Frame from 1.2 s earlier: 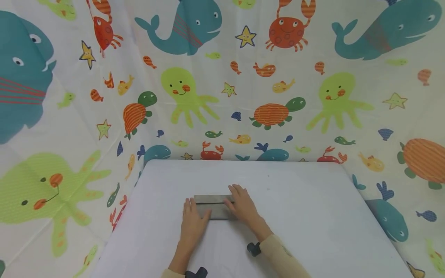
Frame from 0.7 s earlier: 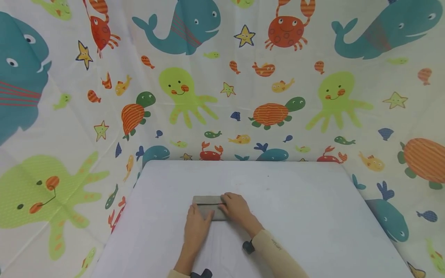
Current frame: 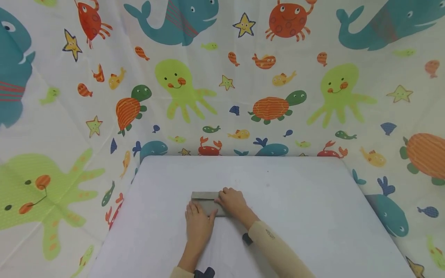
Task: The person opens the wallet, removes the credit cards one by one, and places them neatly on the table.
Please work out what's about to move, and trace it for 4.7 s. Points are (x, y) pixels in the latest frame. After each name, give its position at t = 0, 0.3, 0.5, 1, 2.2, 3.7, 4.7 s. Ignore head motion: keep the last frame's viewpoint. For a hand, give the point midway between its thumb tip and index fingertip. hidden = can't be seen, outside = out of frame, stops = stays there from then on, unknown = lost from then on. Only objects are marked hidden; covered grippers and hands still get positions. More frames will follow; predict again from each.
right hand: (215, 200) (215, 198) (216, 197) (218, 195) (221, 186) (232, 189) (232, 190)

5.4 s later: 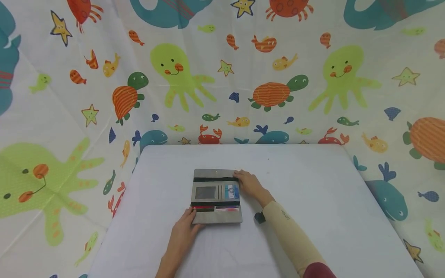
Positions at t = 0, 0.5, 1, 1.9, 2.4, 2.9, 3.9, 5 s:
right hand: (232, 178) (231, 178) (232, 179) (230, 188) (230, 209) (230, 215) stops

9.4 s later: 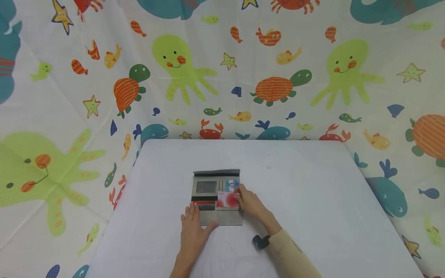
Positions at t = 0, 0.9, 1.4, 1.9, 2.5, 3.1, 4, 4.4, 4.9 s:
white card with red circle: (229, 200) (240, 186) (252, 171) (254, 164) (252, 159) (251, 157) stops
right hand: (231, 195) (244, 186) (255, 170) (258, 162) (255, 157) stops

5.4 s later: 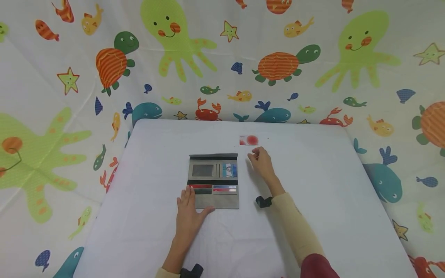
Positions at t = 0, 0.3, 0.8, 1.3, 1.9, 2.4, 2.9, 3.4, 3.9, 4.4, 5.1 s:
right hand: (247, 154) (244, 164) (236, 181) (229, 188) stops

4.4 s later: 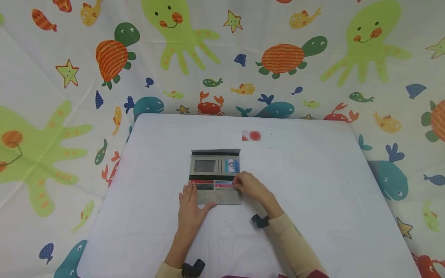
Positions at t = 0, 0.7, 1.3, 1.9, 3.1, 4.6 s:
dark red credit card: (226, 185) (226, 185) (226, 184) (226, 183) (226, 183) (229, 175)
right hand: (230, 187) (230, 186) (230, 183) (230, 183) (232, 182) (234, 174)

